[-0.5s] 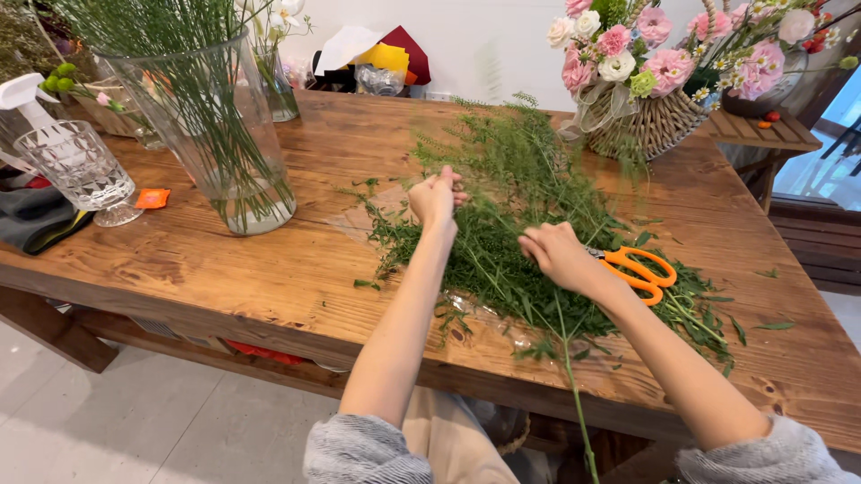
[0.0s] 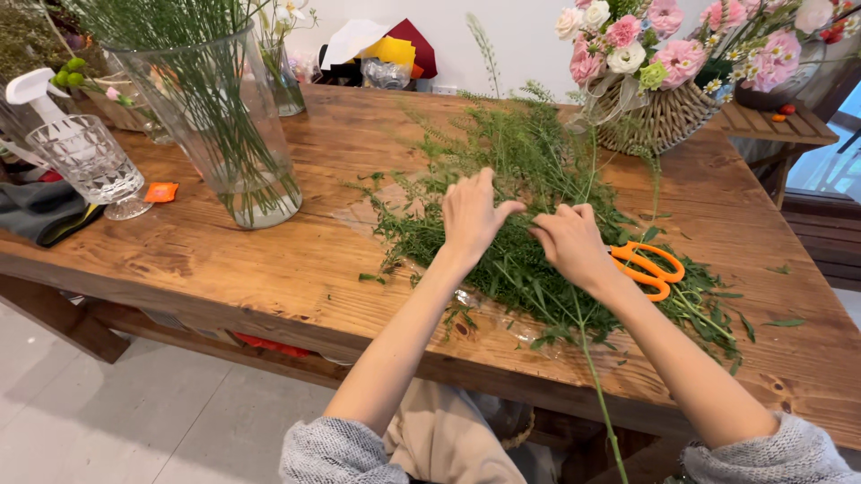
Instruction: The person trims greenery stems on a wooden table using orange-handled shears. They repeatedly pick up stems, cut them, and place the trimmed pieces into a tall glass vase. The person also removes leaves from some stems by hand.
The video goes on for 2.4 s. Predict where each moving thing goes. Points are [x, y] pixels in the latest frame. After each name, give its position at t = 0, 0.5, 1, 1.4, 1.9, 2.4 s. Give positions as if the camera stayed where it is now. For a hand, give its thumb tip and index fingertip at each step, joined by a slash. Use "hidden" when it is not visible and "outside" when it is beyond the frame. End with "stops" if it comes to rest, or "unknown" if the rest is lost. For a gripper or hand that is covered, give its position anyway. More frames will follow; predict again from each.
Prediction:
long feathery green stem: [572, 286] [574, 286] [551, 279] [584, 254] [548, 241] [540, 228]
left hand: [523, 209]/[493, 181] [407, 142]/[402, 130] [511, 182]/[515, 197] [463, 146]/[467, 197] [460, 152]/[459, 143] [484, 169]/[472, 143]
right hand: [534, 232]/[536, 231] [551, 231]/[554, 232] [534, 230]/[541, 232] [570, 196]/[579, 197] [534, 198]/[539, 190] [475, 126]/[466, 137]

